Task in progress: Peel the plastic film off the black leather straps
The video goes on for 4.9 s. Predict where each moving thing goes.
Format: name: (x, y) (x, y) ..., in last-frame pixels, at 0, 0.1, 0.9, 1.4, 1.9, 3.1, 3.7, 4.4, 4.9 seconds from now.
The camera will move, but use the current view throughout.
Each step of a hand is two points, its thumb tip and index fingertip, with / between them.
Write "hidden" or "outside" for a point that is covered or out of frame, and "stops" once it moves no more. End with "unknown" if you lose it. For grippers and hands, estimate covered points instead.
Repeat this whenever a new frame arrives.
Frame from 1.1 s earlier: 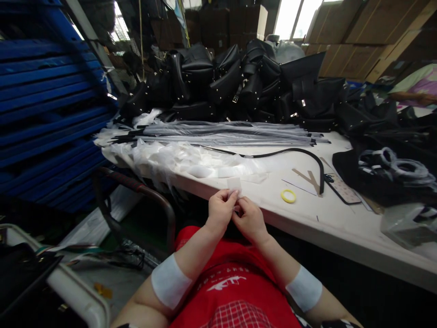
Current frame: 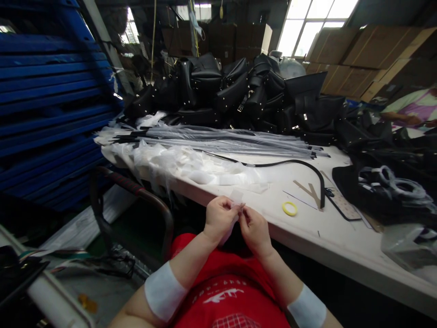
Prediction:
translucent plastic sleeve: (234, 210) (236, 214) (239, 219) (230, 217) (234, 220) (237, 219) (244, 217) (227, 208) (224, 179)
left hand: (242, 202)/(237, 209) (241, 201)/(238, 203) (243, 209)/(244, 209) (237, 200)/(231, 202) (243, 212)/(242, 214) (238, 212)/(239, 206) (239, 216)/(235, 211) (233, 196)/(236, 203) (222, 179)/(224, 184)
right hand: (239, 213)/(236, 211) (243, 210)/(238, 215) (239, 218)/(237, 227) (232, 236)/(232, 242) (239, 230)/(236, 229) (236, 226)/(233, 232) (238, 222)/(236, 225) (238, 204)/(235, 200) (223, 156)/(225, 157)

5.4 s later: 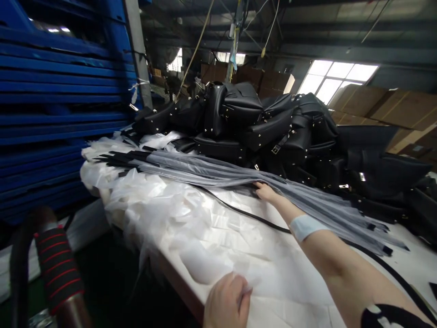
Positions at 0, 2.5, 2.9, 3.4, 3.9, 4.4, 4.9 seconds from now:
black leather strap: (287, 231) (287, 231) (287, 231) (329, 248) outside hidden hidden

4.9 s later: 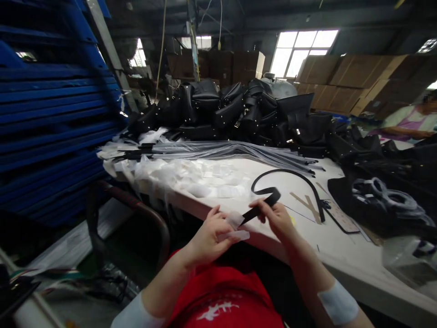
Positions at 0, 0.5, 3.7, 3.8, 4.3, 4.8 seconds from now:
translucent plastic sleeve: (236, 228) (225, 231) (216, 238) (218, 233) (219, 223) (221, 215)
black leather strap: (263, 182) (277, 194) hidden (263, 156) (252, 164) (257, 143)
left hand: (240, 237)/(235, 245) (226, 242)/(221, 249) (246, 206)/(246, 212) (243, 206)/(241, 213) (245, 201)/(240, 208) (259, 176)/(251, 187)
right hand: (257, 204)/(250, 211) (294, 183)/(280, 188) unknown

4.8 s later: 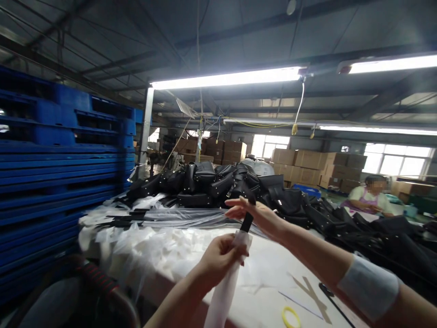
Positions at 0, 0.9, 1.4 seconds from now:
translucent plastic sleeve: (225, 284) (233, 295) (227, 291)
black leather strap: (247, 220) (260, 209) (224, 291)
left hand: (251, 245)/(246, 256) (252, 240)/(256, 252) (242, 221)/(246, 234)
right hand: (242, 197)/(226, 206) (262, 163)/(259, 189) (239, 201)/(229, 219)

